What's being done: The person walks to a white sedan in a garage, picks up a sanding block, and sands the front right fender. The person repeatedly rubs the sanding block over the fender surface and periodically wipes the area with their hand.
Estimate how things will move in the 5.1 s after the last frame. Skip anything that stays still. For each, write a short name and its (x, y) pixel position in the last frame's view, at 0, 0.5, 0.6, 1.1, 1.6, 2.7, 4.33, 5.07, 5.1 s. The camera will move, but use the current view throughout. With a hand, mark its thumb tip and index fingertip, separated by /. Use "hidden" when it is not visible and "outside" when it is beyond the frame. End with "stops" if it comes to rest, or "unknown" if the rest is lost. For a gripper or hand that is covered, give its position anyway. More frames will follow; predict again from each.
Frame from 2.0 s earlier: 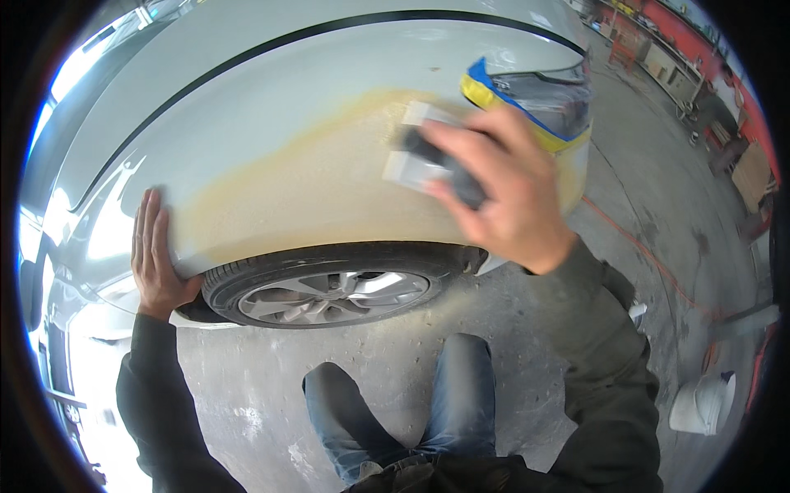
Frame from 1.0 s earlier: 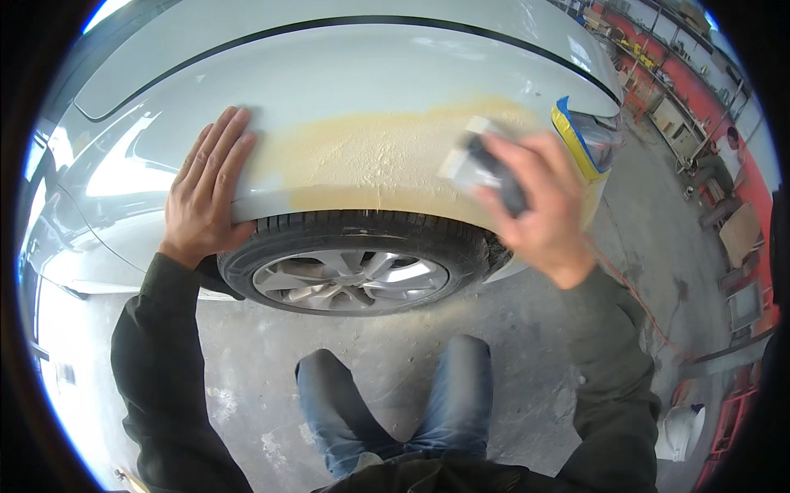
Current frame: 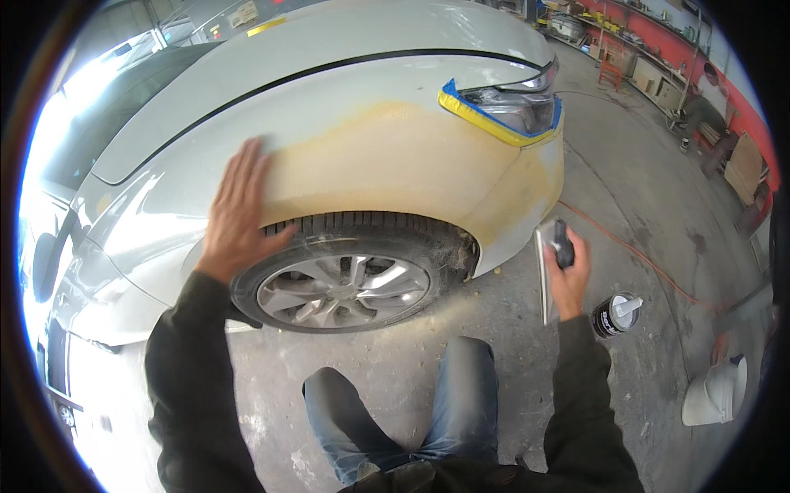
white sanding block with black handle: (552, 265) (550, 330) (552, 332) (488, 295) (504, 227) (460, 182) (477, 159) (502, 162) (500, 162)
left hand: (281, 217)/(268, 149) (464, 238)/(485, 199) (462, 261)/(486, 229) (467, 339)/(470, 293) (256, 240)/(262, 165) (229, 217)/(241, 160) (230, 220)/(230, 167) (238, 218)/(239, 164) (238, 217)/(239, 163)
right hand: (547, 246)/(564, 227) (568, 305)/(572, 297) (577, 309)/(569, 302) (506, 309)/(489, 292) (503, 246)/(505, 225) (475, 204)/(460, 190) (486, 180)/(476, 165) (498, 181)/(486, 161) (506, 183)/(494, 163)

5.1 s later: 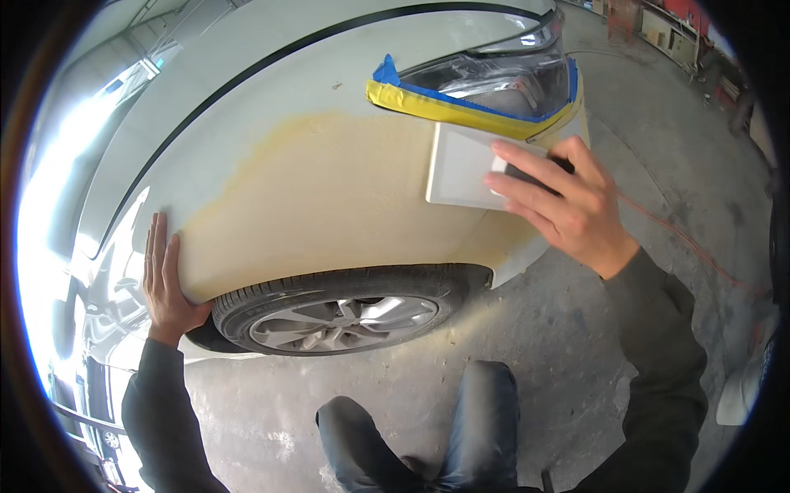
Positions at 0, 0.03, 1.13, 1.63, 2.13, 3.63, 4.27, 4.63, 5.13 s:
white sanding block with black handle: (496, 170) (493, 170) (545, 263) (443, 173) (459, 167) (390, 159) (455, 171) (510, 179) (432, 167)
left hand: (201, 277)/(175, 232) (201, 276)/(175, 230) (443, 221)/(397, 123) (306, 268)/(266, 156) (310, 268)/(266, 157) (307, 274)/(263, 157) (318, 272)/(268, 153) (319, 272)/(266, 155) (313, 276)/(260, 158)
right hand: (495, 197)/(468, 174) (506, 198)/(482, 175) (547, 288)/(549, 263) (466, 208)/(438, 181) (481, 205)/(452, 175) (428, 195)/(393, 165) (488, 202)/(465, 181) (524, 206)/(508, 188) (462, 196)/(433, 180)

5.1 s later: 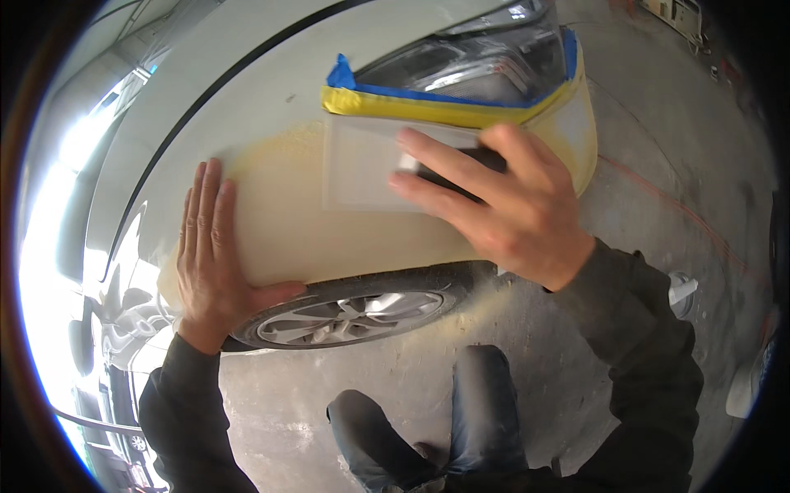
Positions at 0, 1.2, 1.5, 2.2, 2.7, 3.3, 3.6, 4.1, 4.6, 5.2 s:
white sanding block with black handle: (413, 164) (459, 169) (480, 180) (563, 353) (558, 375) (511, 304) (462, 247) (497, 208) (477, 245) (376, 215)
left hand: (303, 283)/(231, 175) (307, 284)/(235, 173) (311, 285)/(239, 172) (447, 237)/(448, 149) (378, 230)/(376, 147) (340, 247)/(304, 150) (226, 259)/(204, 210) (226, 256)/(204, 212) (218, 259)/(201, 214) (220, 260)/(204, 213)
right hand: (450, 192)/(413, 180) (497, 185)/(468, 177) (508, 201)/(479, 191) (557, 358)/(569, 338) (563, 373)/(574, 351) (513, 304)/(527, 273) (455, 253)/(466, 222) (493, 227)/(505, 194) (473, 251)/(482, 220) (410, 251)/(385, 231)

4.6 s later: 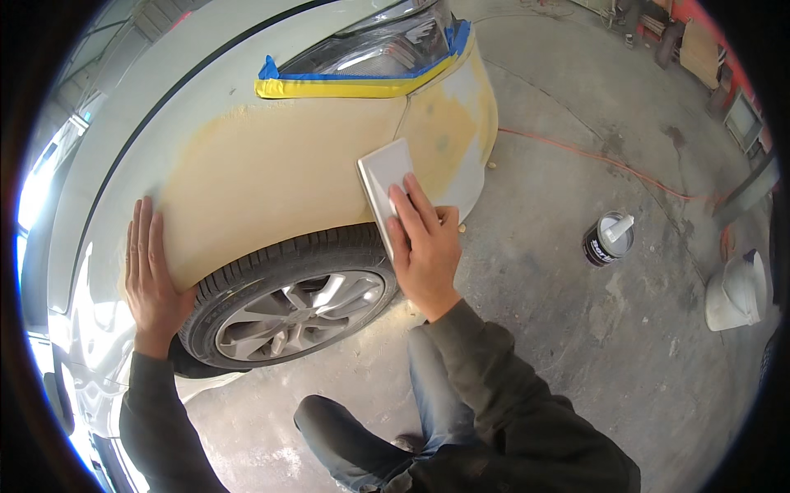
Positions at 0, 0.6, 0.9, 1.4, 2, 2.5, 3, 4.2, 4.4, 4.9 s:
white sanding block with black handle: (395, 200) (303, 184) (380, 176) (479, 236) (485, 310) (389, 290) (389, 201) (355, 268) (386, 192) (266, 217)
left hand: (172, 261)/(156, 210) (174, 261)/(159, 206) (174, 260)/(162, 201) (202, 258)/(170, 190) (434, 318)/(452, 266) (408, 359)/(384, 306) (165, 296)/(129, 250) (165, 299)/(134, 251) (171, 299)/(138, 249) (161, 301)/(131, 253)
right hand: (394, 206)/(395, 176) (337, 212)/(312, 194) (397, 201)/(376, 185) (477, 248)/(473, 228) (499, 296)/(483, 278) (376, 308)/(398, 258) (376, 180)/(426, 132) (349, 209)/(320, 199) (376, 142)/(399, 114) (256, 192)/(256, 134)

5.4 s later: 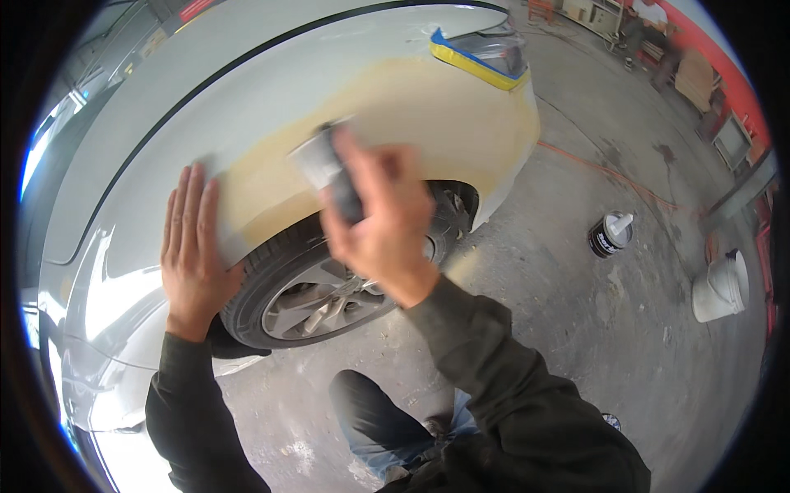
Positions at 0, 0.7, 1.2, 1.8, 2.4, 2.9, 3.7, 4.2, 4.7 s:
white sanding block with black handle: (331, 173) (449, 165) (451, 166) (391, 140) (475, 167) (472, 168) (546, 315) (528, 320) (493, 344)
left hand: (217, 245)/(214, 174) (210, 248)/(212, 177) (215, 245)/(214, 173) (207, 241)/(201, 176) (204, 241)/(191, 180) (204, 242)/(191, 183) (459, 198)/(479, 155) (425, 217)/(430, 160) (444, 301)/(491, 274)
right hand: (336, 196)/(343, 129) (437, 151)/(481, 113) (440, 156)/(478, 117) (379, 168)/(412, 105) (469, 160)/(504, 134) (460, 160)/(498, 130) (567, 287)/(561, 279) (544, 290)/(542, 278) (498, 288)/(471, 283)

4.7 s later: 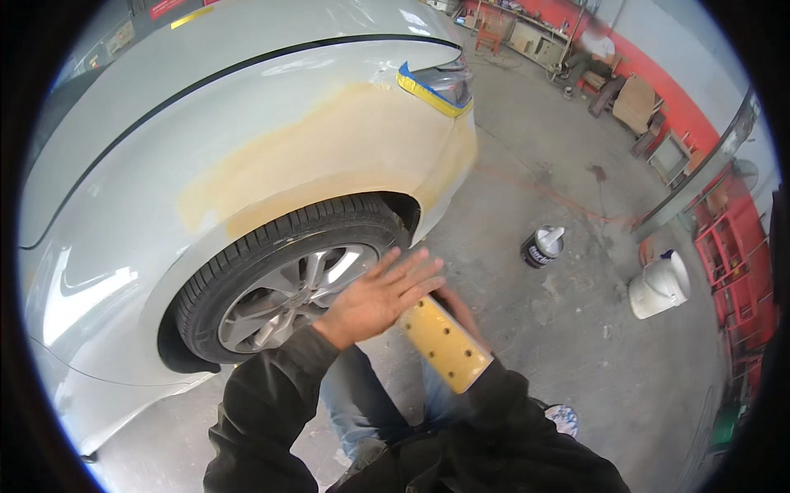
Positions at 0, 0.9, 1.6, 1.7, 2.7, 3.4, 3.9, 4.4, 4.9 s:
white sanding block with black handle: (444, 340) (456, 174) (405, 168) (407, 166) (387, 162) (422, 158) (341, 172) (353, 161) (361, 156)
left hand: (396, 303)/(439, 274) (222, 211)/(232, 149) (176, 229)/(169, 167) (174, 234)/(165, 171) (157, 240)/(142, 181) (166, 239)/(144, 179) (176, 245)/(152, 183) (160, 252)/(145, 197) (177, 258)/(140, 203)
right hand: (445, 289)/(419, 288) (460, 189)/(455, 174) (431, 182)/(419, 173) (429, 183)/(417, 173) (417, 178)/(399, 171) (435, 169)/(415, 167) (383, 178)/(351, 175) (379, 173)/(346, 173) (378, 170)/(343, 169)

